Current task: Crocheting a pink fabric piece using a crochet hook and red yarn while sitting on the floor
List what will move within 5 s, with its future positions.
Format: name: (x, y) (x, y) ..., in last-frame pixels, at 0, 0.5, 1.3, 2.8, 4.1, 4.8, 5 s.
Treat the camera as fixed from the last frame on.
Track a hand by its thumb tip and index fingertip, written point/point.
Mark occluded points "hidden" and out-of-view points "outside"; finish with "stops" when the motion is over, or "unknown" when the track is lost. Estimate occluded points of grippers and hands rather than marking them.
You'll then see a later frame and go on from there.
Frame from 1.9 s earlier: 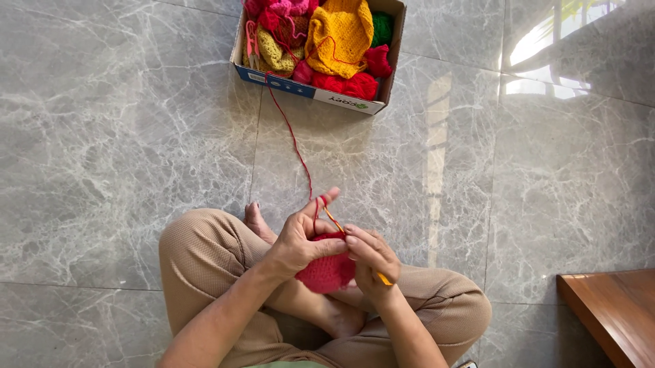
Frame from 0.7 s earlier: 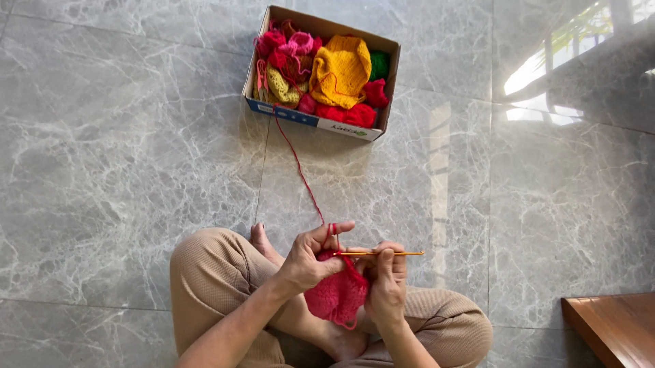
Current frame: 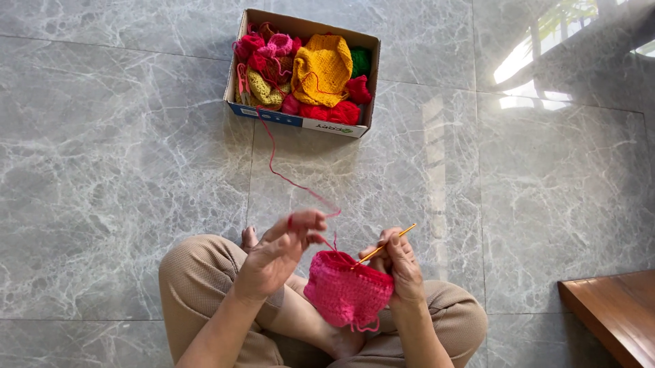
pink crocheted fabric piece: (347, 290) (344, 288) (335, 289) (327, 289) (319, 302) (320, 308) (328, 275)
orange crochet hook: (383, 246) (378, 245) (361, 258) (378, 280) (382, 265) stops
red yarn strand: (290, 182) (292, 177) (307, 176) (295, 171) (297, 178) (302, 176) (299, 171)
left hand: (297, 244)/(302, 216) (326, 273)/(310, 192) (342, 265)/(307, 205) (327, 261)/(317, 201) (322, 279)/(339, 217) (316, 282)/(343, 221) (337, 282)/(332, 209)
right hand: (397, 239)/(389, 244) (391, 240)/(382, 245) (363, 263)/(357, 256) (375, 281)/(372, 271) (388, 269)/(376, 263) (390, 280)/(378, 271) (384, 272)/(374, 265)

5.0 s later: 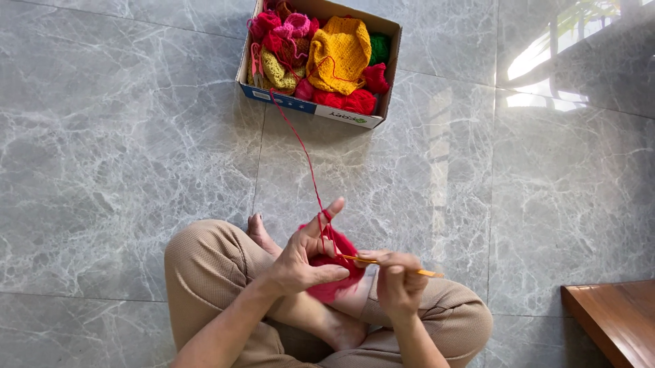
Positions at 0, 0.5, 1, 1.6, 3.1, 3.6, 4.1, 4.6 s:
pink crocheted fabric piece: (335, 270) (344, 286) (341, 286) (331, 294) (337, 279) (339, 284) (344, 286) (346, 290)
orange crochet hook: (390, 266) (386, 257) (391, 250) (394, 274) (384, 259) (378, 269) (393, 249) (382, 251)
left hand: (343, 277)/(341, 202) (353, 271)/(325, 197) (349, 267)/(325, 195) (328, 270)/(335, 197) (344, 259)/(340, 250) (345, 265)/(329, 198) (335, 244)/(299, 185) (338, 268)/(335, 190)
right hand: (392, 270)/(382, 262) (393, 261)/(384, 256) (402, 254)/(389, 248) (396, 284)/(384, 269) (393, 262)/(385, 258) (371, 268)/(370, 261) (404, 255)/(391, 248) (396, 250)/(384, 247)

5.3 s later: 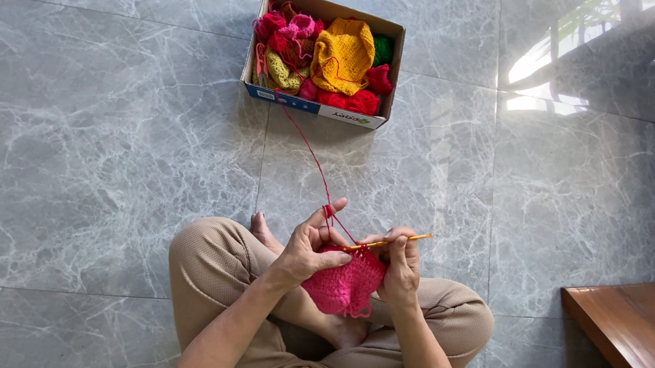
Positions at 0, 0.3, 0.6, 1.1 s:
pink crocheted fabric piece: (343, 282) (344, 280) (342, 257) (332, 277)
orange crochet hook: (385, 242) (396, 249) (365, 270) (402, 274)
red yarn strand: (317, 163) (310, 165) (308, 149) (319, 160)
left hand: (346, 260)/(345, 202) (340, 259)/(344, 206) (339, 248)/(332, 200) (339, 257)/(348, 235)
right hand: (403, 243)/(390, 241) (408, 247)/(397, 247) (355, 260)/(358, 256) (400, 274)/(396, 267)

